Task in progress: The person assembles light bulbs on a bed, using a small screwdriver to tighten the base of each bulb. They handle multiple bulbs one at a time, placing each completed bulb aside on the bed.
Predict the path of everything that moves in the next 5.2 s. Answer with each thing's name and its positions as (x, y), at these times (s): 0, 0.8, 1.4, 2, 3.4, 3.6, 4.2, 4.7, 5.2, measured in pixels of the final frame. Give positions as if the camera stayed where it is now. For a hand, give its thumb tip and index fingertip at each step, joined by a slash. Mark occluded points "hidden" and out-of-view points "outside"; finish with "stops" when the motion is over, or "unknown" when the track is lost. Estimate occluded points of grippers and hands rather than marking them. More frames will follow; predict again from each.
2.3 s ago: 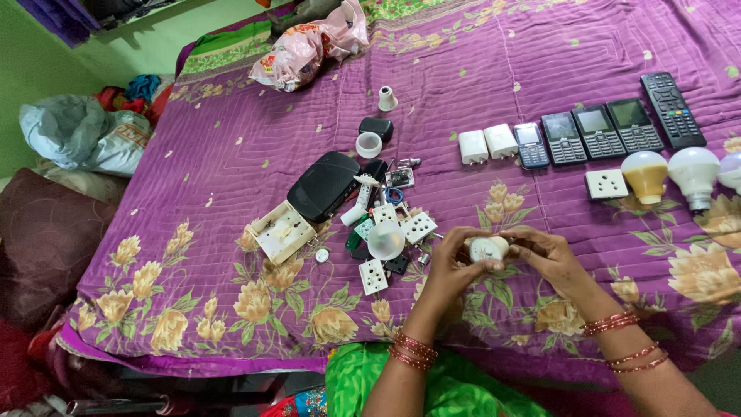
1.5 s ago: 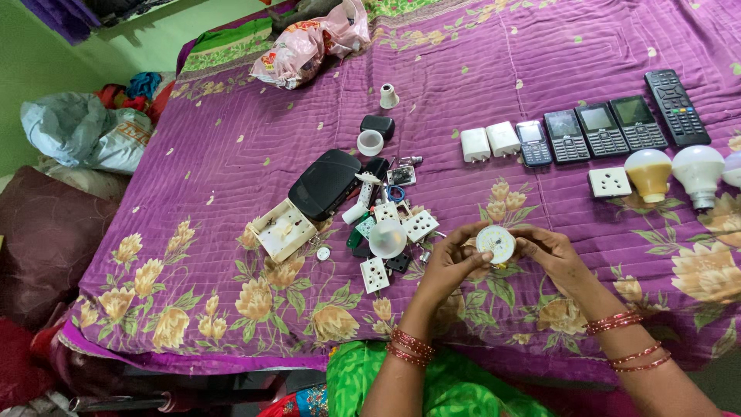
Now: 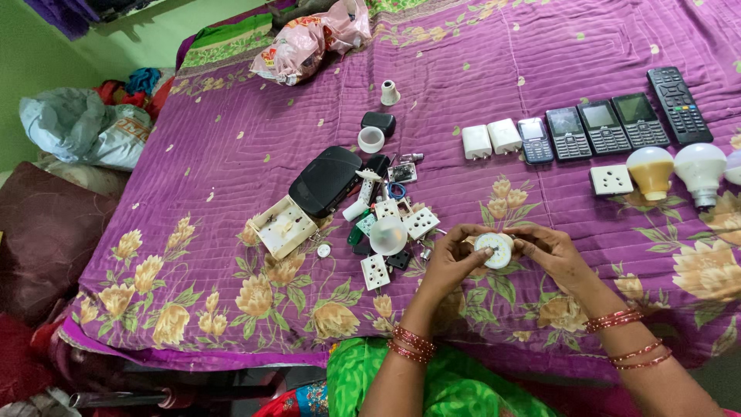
cream LED bulb base with metal cap: (493, 249) (501, 244) (497, 247) (446, 224) (438, 221) (436, 222) (435, 220) (442, 223) (456, 224)
small yellow screwdriver: hidden hidden hidden (476, 250) (476, 250) (476, 250) (476, 250) (479, 248) (520, 232)
left hand: (490, 251)/(487, 231) (495, 253)/(490, 229) (510, 275)/(497, 226) (467, 240)/(441, 207) (457, 234)/(433, 206) (455, 233)/(432, 206) (455, 233)/(430, 205) (461, 237)/(435, 204) (467, 237)/(451, 207)
right hand: (519, 245)/(507, 231) (513, 259)/(506, 235) (514, 261)/(505, 238) (550, 221)/(526, 232) (549, 232)/(534, 235) (547, 239)/(536, 239) (545, 240)/(533, 244) (487, 262)/(493, 245) (541, 241)/(538, 233)

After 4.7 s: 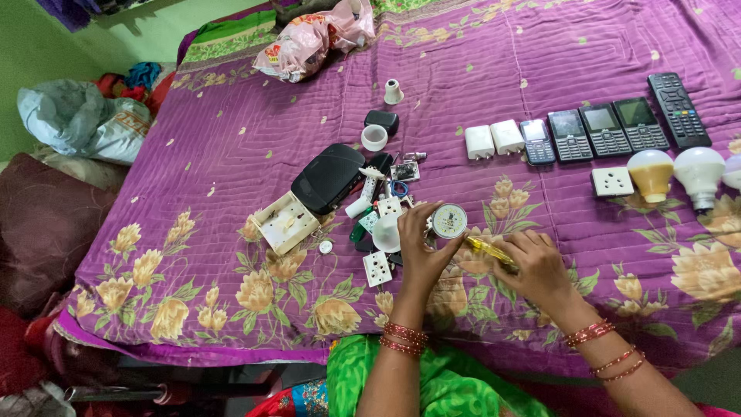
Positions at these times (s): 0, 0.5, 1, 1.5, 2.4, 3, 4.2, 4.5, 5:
cream LED bulb base with metal cap: (448, 221) (461, 223) (458, 222) (453, 219) (453, 219) (455, 220) (456, 221) (460, 222) (469, 228)
small yellow screwdriver: (483, 247) (525, 232) (506, 241) (498, 244) (505, 239) (504, 239) (506, 243) (499, 255) (502, 241)
left hand: (466, 235)/(442, 202) (471, 236)/(456, 206) (471, 236)/(452, 204) (469, 233)/(446, 202) (470, 231)/(446, 202) (471, 233)/(448, 203) (465, 235)/(452, 203) (465, 239)/(458, 205) (475, 245)/(465, 211)
right hand: (491, 262)/(497, 244) (545, 241)/(542, 233) (520, 255)/(521, 244) (513, 259)/(513, 249) (518, 255)/(520, 243) (517, 255)/(519, 244) (519, 259)/(520, 249) (517, 267)/(515, 257) (514, 257)/(517, 246)

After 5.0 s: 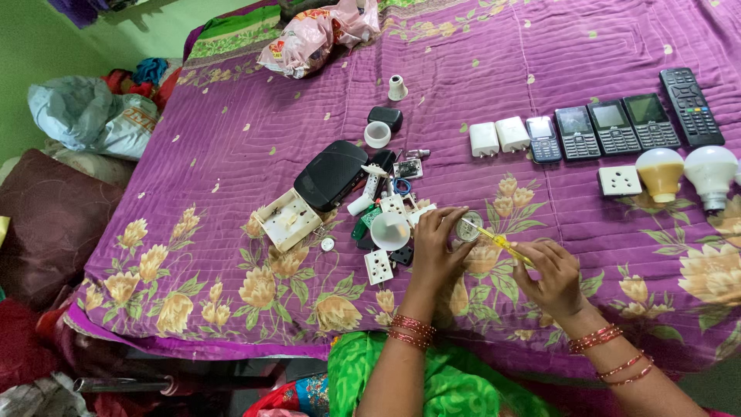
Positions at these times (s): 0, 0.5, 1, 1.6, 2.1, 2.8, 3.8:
cream LED bulb base with metal cap: (468, 227) (464, 225) (452, 220) stops
left hand: (475, 244)/(464, 210) (472, 242)/(461, 207) (467, 234)/(447, 201) stops

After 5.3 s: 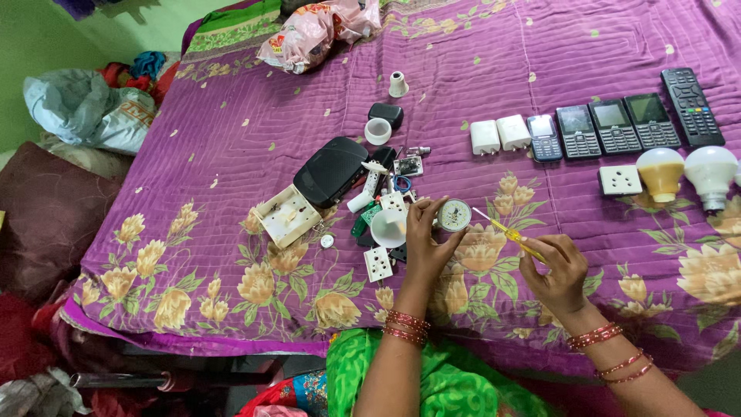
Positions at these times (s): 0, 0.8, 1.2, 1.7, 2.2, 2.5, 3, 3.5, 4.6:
cream LED bulb base with metal cap: (453, 215) (412, 203) (392, 204) (392, 204) (425, 207) (494, 227) (498, 235) (494, 241) (492, 239)
small yellow screwdriver: (513, 235) (497, 230) (495, 224) (490, 230) (484, 266) stops
left hand: (468, 231)/(447, 197) (418, 215)/(396, 194) (396, 216)/(373, 195) (394, 215)/(373, 193) (419, 217)/(408, 197) (488, 237)/(483, 217) (497, 248)/(482, 213) (499, 252)/(486, 216) (476, 230)/(485, 221)
right hand: (523, 249)/(526, 241) (510, 245)/(508, 233) (513, 242)/(513, 221) (507, 245)/(510, 227) (498, 258)/(498, 237) (513, 252)/(513, 226) (512, 254)/(515, 228) (508, 254)/(509, 236) (516, 247)/(519, 226)

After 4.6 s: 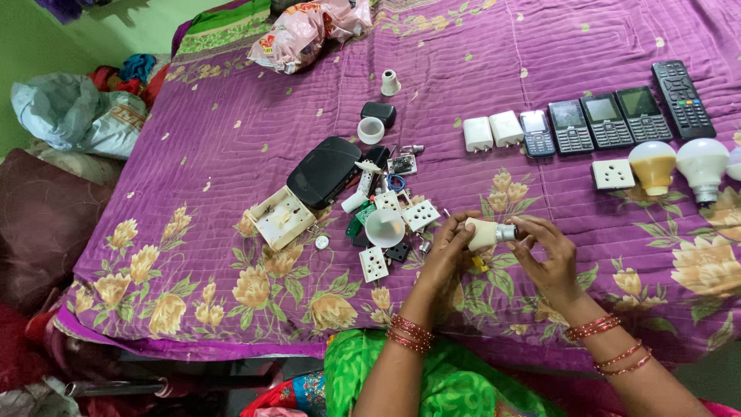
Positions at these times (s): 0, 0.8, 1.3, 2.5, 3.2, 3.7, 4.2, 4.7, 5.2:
cream LED bulb base with metal cap: (486, 234) (486, 235) (486, 234) (502, 229) (518, 239) (520, 230) (513, 225) (513, 221) (506, 217)
left hand: (471, 225)/(479, 215) (467, 222)/(480, 216) (468, 223)/(479, 218) (490, 241)/(481, 217) (505, 256)/(503, 235) (504, 257)/(496, 229) (386, 218)/(372, 201) (365, 213)/(354, 203) (381, 141)/(377, 128)
right hand: (510, 241)/(512, 220) (510, 247)/(511, 222) (510, 246)/(511, 225) (524, 231)/(522, 219) (533, 224)/(525, 211) (529, 229)/(541, 212) (522, 227)/(543, 204) (522, 223)/(539, 200) (515, 220)/(521, 202)

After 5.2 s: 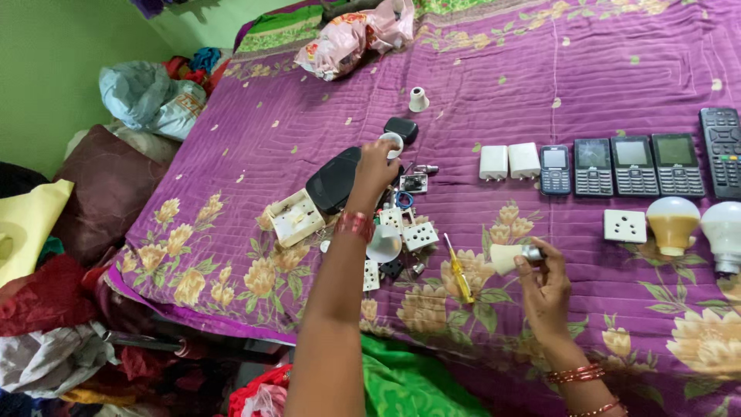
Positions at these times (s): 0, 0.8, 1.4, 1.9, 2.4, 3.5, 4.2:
cream LED bulb base with metal cap: (511, 257) (505, 257) (486, 273) (514, 275) (481, 257) stops
small white bulb dome: (391, 145) (444, 237) (513, 272) (569, 267) (532, 270) (509, 271) (512, 270)
left hand: (398, 161)/(396, 148) (452, 256)/(445, 234) (495, 274)/(496, 255) (509, 293)/(520, 264) (484, 263)/(480, 244) (486, 260)/(477, 253) (487, 262)/(476, 253)
right hand: (519, 262)/(529, 244) (505, 272)/(518, 269) (497, 286)/(524, 256) (571, 276)/(584, 254) (518, 287)/(552, 253) (500, 292)/(522, 253) (501, 289)/(521, 252)

